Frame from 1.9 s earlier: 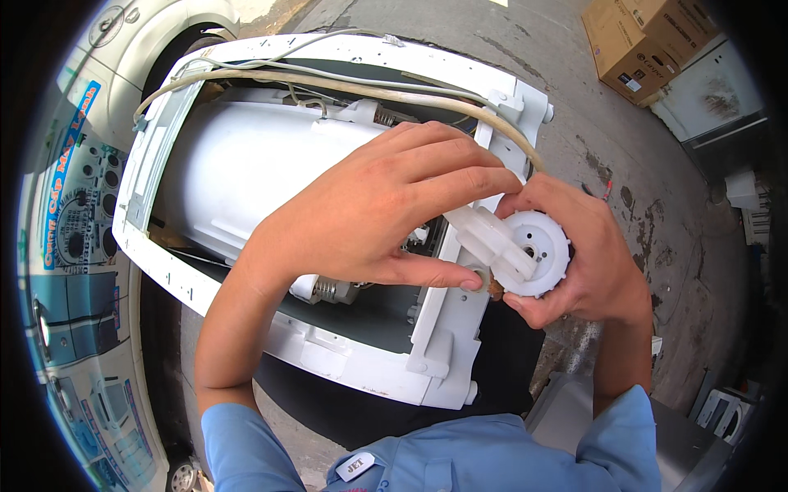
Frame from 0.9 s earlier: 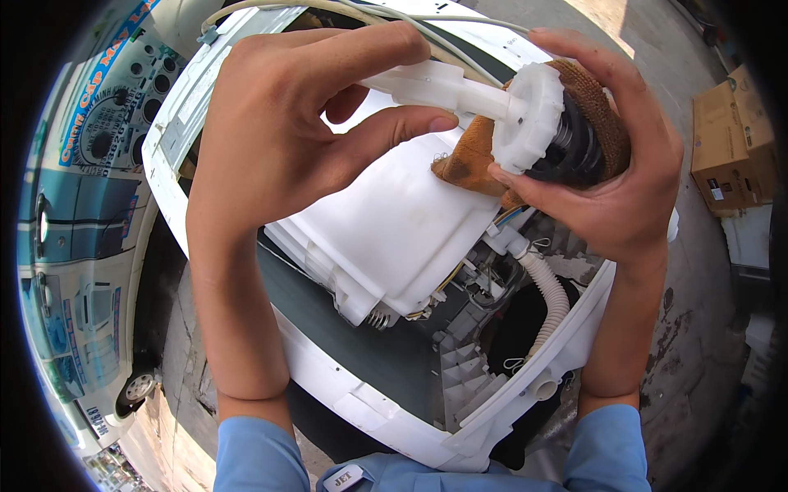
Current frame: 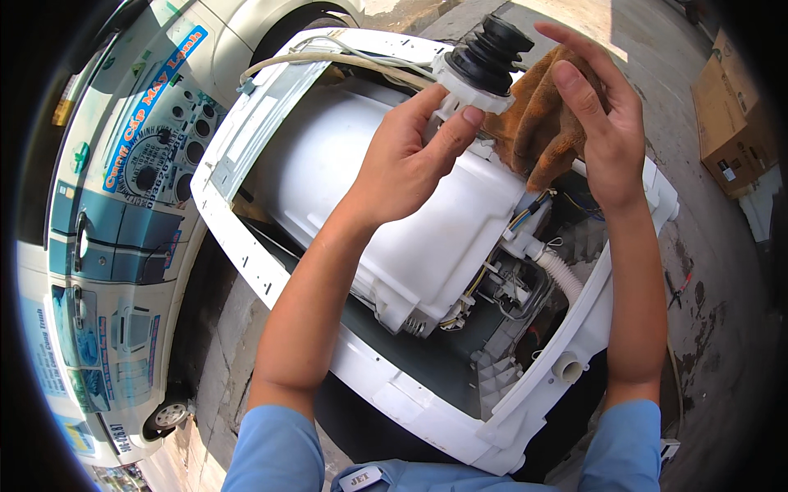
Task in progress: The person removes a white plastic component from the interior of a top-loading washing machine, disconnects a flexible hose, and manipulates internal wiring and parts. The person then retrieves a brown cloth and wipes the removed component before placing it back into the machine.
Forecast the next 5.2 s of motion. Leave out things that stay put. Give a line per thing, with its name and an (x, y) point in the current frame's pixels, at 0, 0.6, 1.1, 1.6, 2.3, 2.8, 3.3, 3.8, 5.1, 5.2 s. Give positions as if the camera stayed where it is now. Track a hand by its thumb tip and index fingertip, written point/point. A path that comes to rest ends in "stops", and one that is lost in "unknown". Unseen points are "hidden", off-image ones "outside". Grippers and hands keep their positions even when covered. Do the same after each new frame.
white plastic drain valve with black rubber bellows: (475, 76) (514, 116) (471, 105) hidden hidden (494, 129) (503, 118) (468, 118) (481, 132) (482, 129)
brown cloth: (544, 117) (554, 168) (579, 92) (482, 121) (467, 149) (527, 118) (599, 107) (494, 106) (521, 133) (527, 129)
left hand: (478, 109)/(484, 111) (511, 158)/(514, 149) (463, 142)/(479, 115) (398, 129)/(394, 96) (390, 130)/(395, 115) (510, 172)/(492, 135) (507, 163)/(487, 116) (491, 153)/(448, 138) (495, 161)/(469, 142) (491, 158)/(468, 137)
right hand: (567, 69)/(547, 43) (534, 117)/(522, 83) (613, 86)/(595, 10) (492, 104)/(478, 60) (478, 125)/(483, 106) (523, 102)/(519, 89) (623, 84)/(585, 55) (514, 115)/(495, 75) (527, 98)/(499, 95) (540, 89)/(504, 80)

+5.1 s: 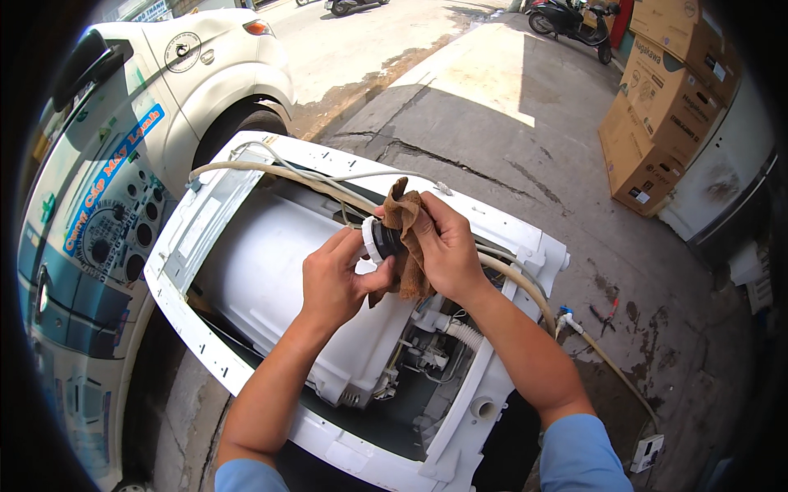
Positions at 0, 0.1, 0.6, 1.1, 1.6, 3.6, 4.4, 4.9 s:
white plastic drain valve with black rubber bellows: (378, 239) (378, 237) (363, 236) (359, 233) (372, 265) hidden (371, 226) (364, 235)
brown cloth: (408, 236) (411, 233) (404, 237) (408, 231) (391, 253) (399, 287) (450, 228) (427, 253)
left hand: (390, 260)/(370, 247) (388, 258)/(370, 243) (379, 256)/(363, 239) (384, 252)/(373, 238) (396, 279)/(390, 241) (404, 245)/(386, 252) (391, 260)/(362, 218) (366, 251)/(351, 218)
right hand: (409, 209)/(391, 208) (418, 201)/(394, 196) (393, 231)/(390, 222) (416, 206)/(402, 206) (402, 231)/(400, 246) (390, 227)/(394, 225) (482, 171)/(456, 153) (404, 255)/(404, 205)

